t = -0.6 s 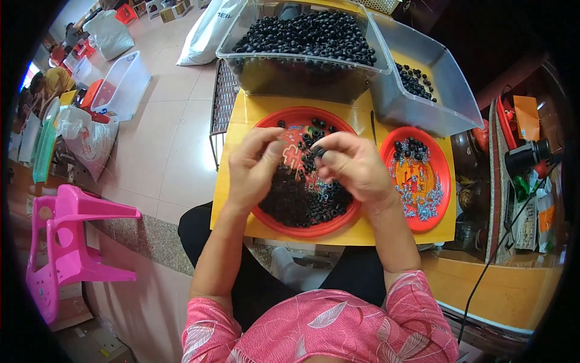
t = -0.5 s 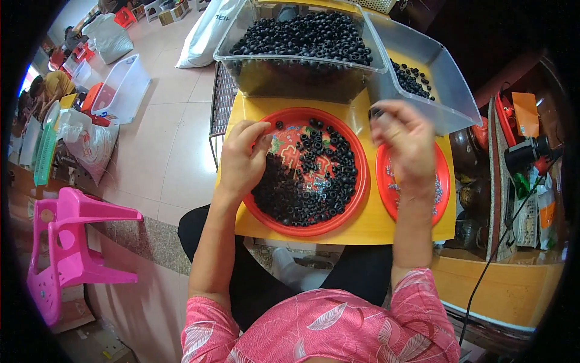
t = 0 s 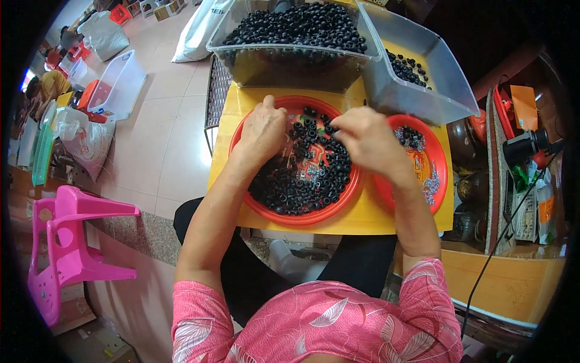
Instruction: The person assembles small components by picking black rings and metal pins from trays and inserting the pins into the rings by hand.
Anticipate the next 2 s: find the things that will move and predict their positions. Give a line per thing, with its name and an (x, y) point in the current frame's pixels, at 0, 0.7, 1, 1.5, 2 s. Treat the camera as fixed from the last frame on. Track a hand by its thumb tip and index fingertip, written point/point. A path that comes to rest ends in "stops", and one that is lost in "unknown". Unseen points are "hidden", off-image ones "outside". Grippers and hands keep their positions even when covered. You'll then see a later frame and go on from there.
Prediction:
small black ring: (273, 120) (273, 131) (277, 134) (286, 145) (289, 147)
left hand: (280, 125)/(280, 119) (271, 131)/(273, 123) (276, 137)/(277, 125) (284, 149)/(284, 135) (280, 151)/(285, 137)
right hand: (345, 132)/(340, 126) (318, 162)/(306, 157) (312, 161)/(304, 155) (307, 151)/(303, 146) (308, 149)/(305, 144)

